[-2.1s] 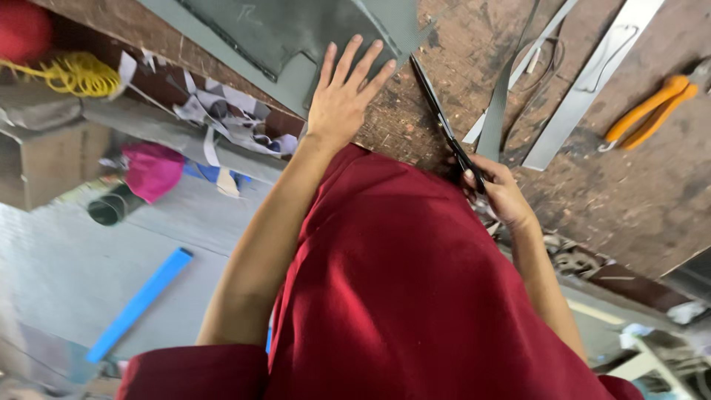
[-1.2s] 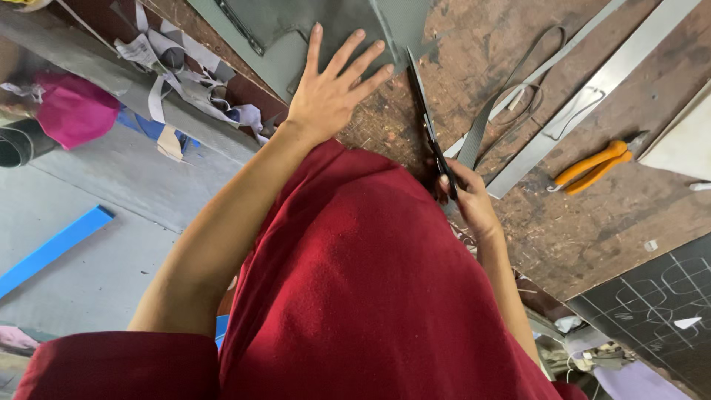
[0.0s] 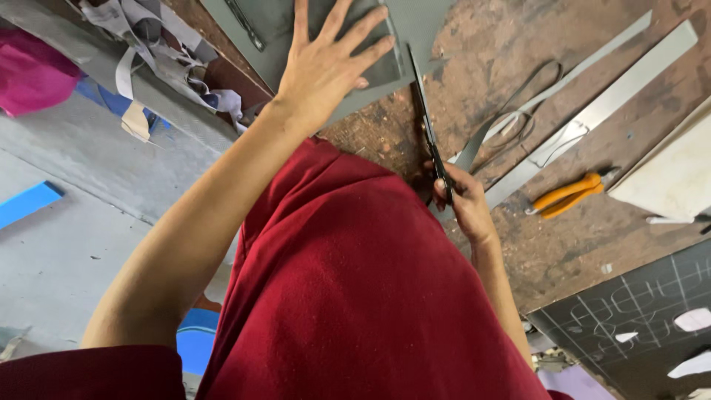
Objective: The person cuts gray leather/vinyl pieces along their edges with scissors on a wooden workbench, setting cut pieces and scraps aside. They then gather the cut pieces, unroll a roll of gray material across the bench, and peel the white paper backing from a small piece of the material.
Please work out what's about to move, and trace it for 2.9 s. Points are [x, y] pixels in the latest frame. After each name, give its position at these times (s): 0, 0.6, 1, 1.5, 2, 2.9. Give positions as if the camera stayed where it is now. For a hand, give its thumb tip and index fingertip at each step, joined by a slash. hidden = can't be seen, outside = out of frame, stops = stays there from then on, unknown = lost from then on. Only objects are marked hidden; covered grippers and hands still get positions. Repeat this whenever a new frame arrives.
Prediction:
black scissors: [430, 136] [433, 111] [434, 104] [429, 67] [423, 41] outside
large gray vinyl panel: [372, 93] [375, 92] [372, 96] [370, 84] [353, 84] [317, 85]
left hand: [358, 83]/[389, 34] [365, 81]/[384, 0] [364, 87]/[383, 5] [362, 76]/outside unknown
right hand: [436, 181]/[428, 166] [440, 155]/[432, 141] [441, 142]/[433, 128] [443, 115]/[434, 102] [437, 92]/[427, 78] [425, 41]/[419, 24]

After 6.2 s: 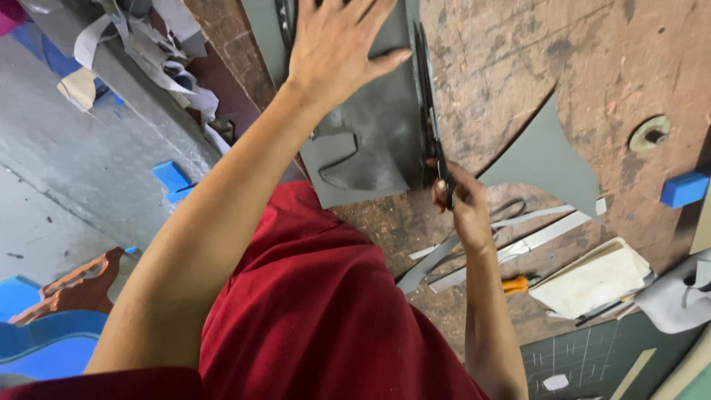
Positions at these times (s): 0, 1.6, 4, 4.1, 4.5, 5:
black scissors: [433, 128] [438, 118] [430, 14] [428, 12] outside outside
right hand: [436, 182]/[430, 165] [445, 171]/[439, 152] [430, 69]/[420, 58] [428, 65]/[419, 55] [427, 40]/[417, 34] [428, 6]/[417, 3]

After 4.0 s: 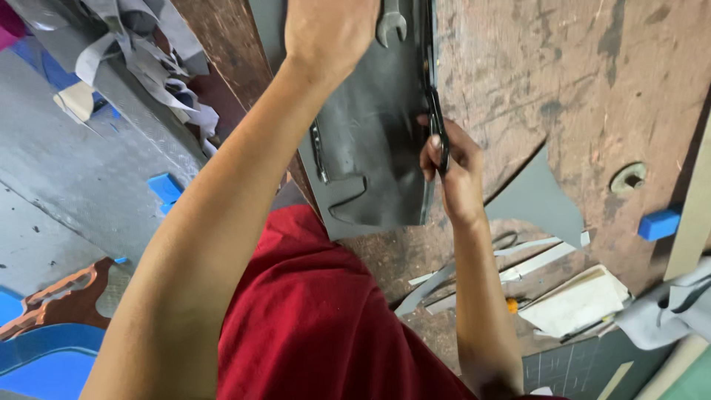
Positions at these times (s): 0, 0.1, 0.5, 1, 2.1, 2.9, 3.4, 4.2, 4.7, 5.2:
black scissors: [432, 89] [431, 88] [431, 77] [432, 46] [447, 18] [479, 250] [480, 290] [515, 282] [513, 248] [322, 72]
curved gray vinyl offcut: hidden hidden hidden hidden outside outside [541, 6] [573, 182] [573, 182] hidden
right hand: [431, 138]/[421, 123] [429, 135]/[420, 121] [429, 116]/[419, 104] [432, 90]/[421, 80] [445, 55]/[434, 47] [460, 281]/[451, 265] [455, 320]/[449, 303] [481, 311]/[473, 288] [473, 285]/[462, 258] [276, 131]/[278, 123]

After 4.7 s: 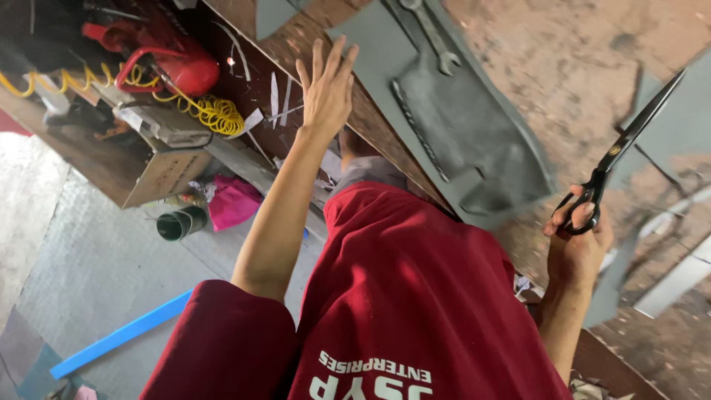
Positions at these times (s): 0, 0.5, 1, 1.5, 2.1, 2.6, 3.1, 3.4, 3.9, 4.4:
black scissors: [614, 153] [388, 101] [334, 132] [293, 116] [284, 87] [290, 84] [289, 82] [289, 81] [290, 79] [295, 77]
large gray vinyl panel: [383, 72] [383, 72] [383, 72] [383, 72] [365, 77] [357, 74] [349, 67] [347, 61] [341, 55] [339, 52]
left hand: [346, 82]/[351, 52] [299, 83]/[327, 56] [295, 59]/[311, 52] [311, 37]/[315, 39] [316, 47]/[316, 55] [316, 43]/[314, 51] stops
right hand: [589, 203]/[573, 192] [370, 135]/[374, 140] [309, 165]/[320, 164] [254, 139]/[267, 143] [240, 98]/[248, 102] [245, 97]/[255, 99] [246, 93]/[254, 96] [246, 92]/[255, 94] [247, 91]/[255, 93] [252, 91]/[260, 92]

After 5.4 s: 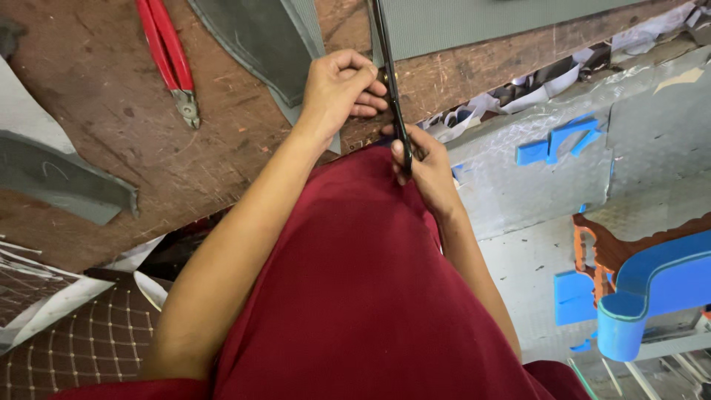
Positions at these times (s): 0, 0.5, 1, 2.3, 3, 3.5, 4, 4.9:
black scissors: [391, 80] [413, 149] [550, 146] outside outside outside outside outside
large gray vinyl panel: [472, 20] [472, 20] [472, 20] outside outside outside outside outside
thin gray vinyl sliver: [374, 42] [269, 60] outside hidden hidden hidden hidden hidden
left hand: [372, 66]/[375, 73] [283, 86]/[282, 94] [466, 50]/[498, 25] outside outside outside outside unknown
right hand: [392, 143]/[385, 134] [426, 206]/[420, 191] [545, 214]/[513, 188] outside outside outside outside outside

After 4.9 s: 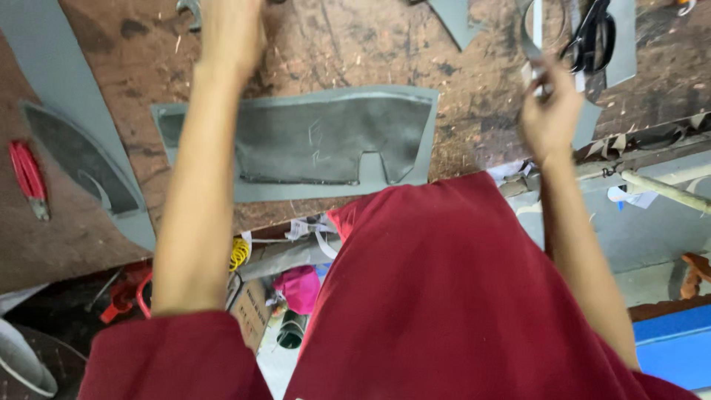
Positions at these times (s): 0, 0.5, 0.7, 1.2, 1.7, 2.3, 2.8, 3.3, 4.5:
black scissors: [592, 31] [592, 31] [592, 31] [592, 31] [592, 31] [592, 31] [592, 31] [586, 22] outside
large gray vinyl panel: [300, 191] [300, 191] [300, 191] [290, 144] [295, 155] [286, 152] [277, 140] [323, 146] [352, 158]
dark gray notched template piece: [306, 136] [310, 127] [260, 32] [213, 42] [213, 42] [213, 42] [213, 42] hidden hidden
steel wrench: [227, 53] [235, 1] hidden hidden hidden hidden hidden hidden hidden
white chalk stick: [531, 76] [491, 114] [491, 113] [372, 147] [337, 187] [406, 168] [460, 94] [465, 87] [465, 87]
right hand: [531, 84]/[531, 68] [489, 122]/[489, 105] [490, 120]/[490, 105] [383, 146]/[384, 139] [347, 181]/[350, 172] [417, 164]/[420, 157] [482, 79]/[490, 69] [608, 14]/outside [633, 12]/[630, 19]

